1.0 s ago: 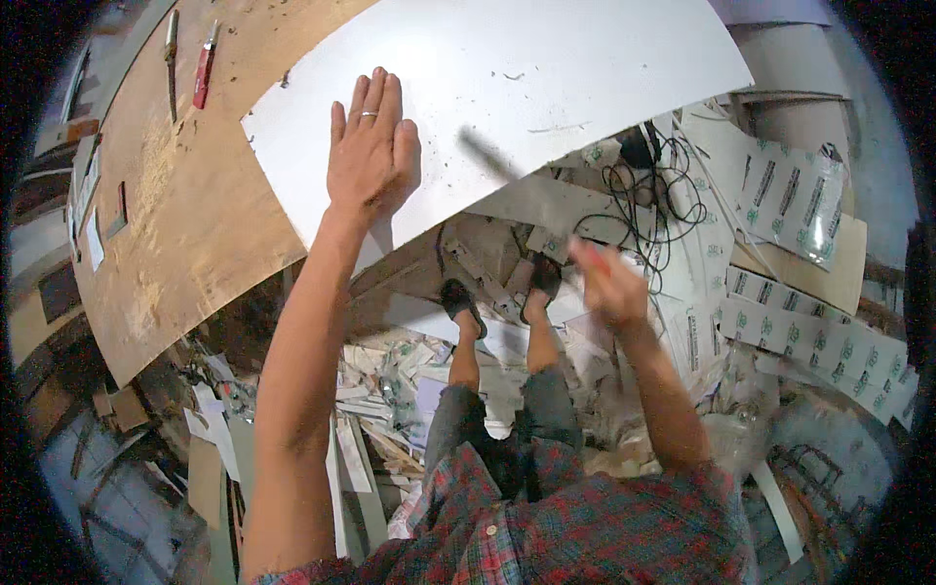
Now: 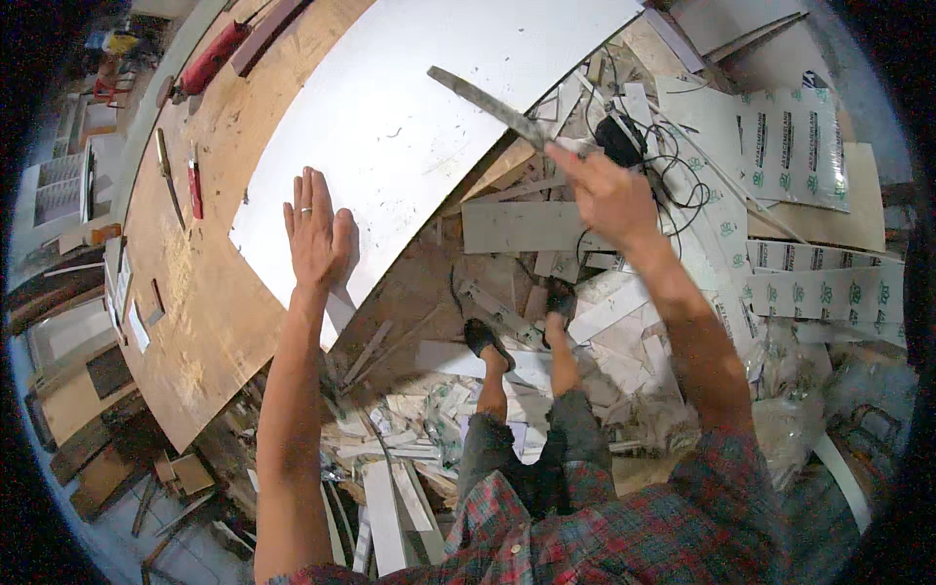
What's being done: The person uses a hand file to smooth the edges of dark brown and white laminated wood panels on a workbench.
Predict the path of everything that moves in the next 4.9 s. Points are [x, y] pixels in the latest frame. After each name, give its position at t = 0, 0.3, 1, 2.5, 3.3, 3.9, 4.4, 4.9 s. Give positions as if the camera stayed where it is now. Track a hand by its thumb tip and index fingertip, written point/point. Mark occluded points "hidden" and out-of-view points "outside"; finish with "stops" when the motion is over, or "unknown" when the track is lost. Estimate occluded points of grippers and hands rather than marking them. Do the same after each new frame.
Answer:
metal hand file with red handle: [505, 114] [493, 99] [636, 291] [518, 247] [541, 169] [544, 143] [548, 103] [564, 135]
left hand: [344, 210]/[315, 172] [346, 210]/[314, 171] [409, 227]/[417, 178] [373, 133]/[360, 98] [374, 141]/[365, 102] [373, 140]/[359, 103] [439, 28]/[395, 18] [434, 36]/[385, 14]
right hand: [584, 180]/[554, 149] [571, 162]/[548, 132] [640, 331]/[644, 313] [583, 299]/[553, 273] [612, 239]/[582, 214] [619, 217]/[593, 184] [619, 181]/[593, 140] [643, 205]/[617, 170]

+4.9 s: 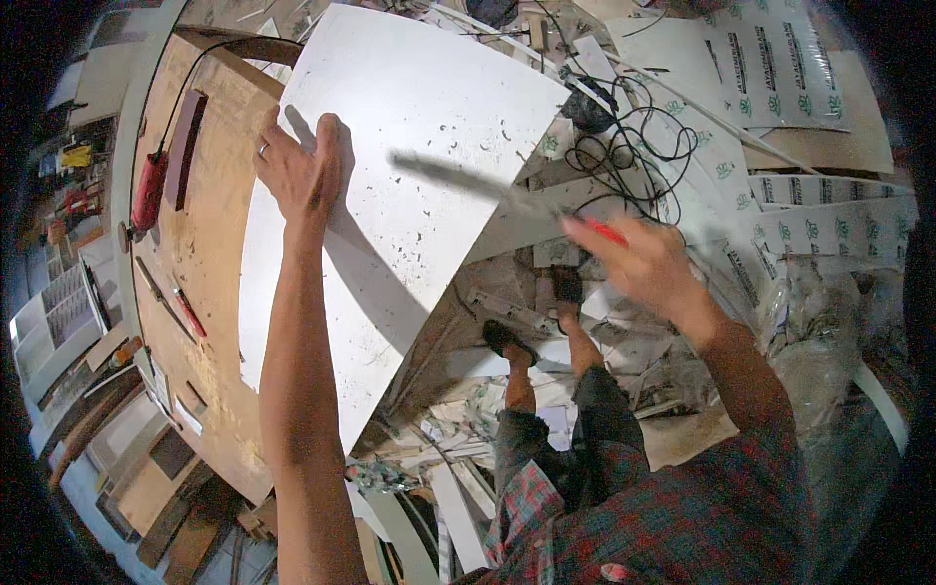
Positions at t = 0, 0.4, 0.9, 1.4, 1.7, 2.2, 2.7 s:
metal hand file with red handle: [500, 193] [534, 190] [511, 114] [516, 71] [522, 26] [677, 278] [674, 219]
left hand: [330, 119]/[274, 111] [335, 121]/[277, 111] [339, 115]/[279, 104] [331, 123]/[272, 114] [330, 123]/[270, 112] [488, 119]/[452, 51] [467, 383]/[458, 371]
right hand: [607, 246]/[567, 222] [632, 239]/[595, 216] [622, 160]/[578, 133] [623, 130]/[582, 97] [618, 94]/[583, 64] [681, 329]/[681, 314] [681, 263]/[681, 256]

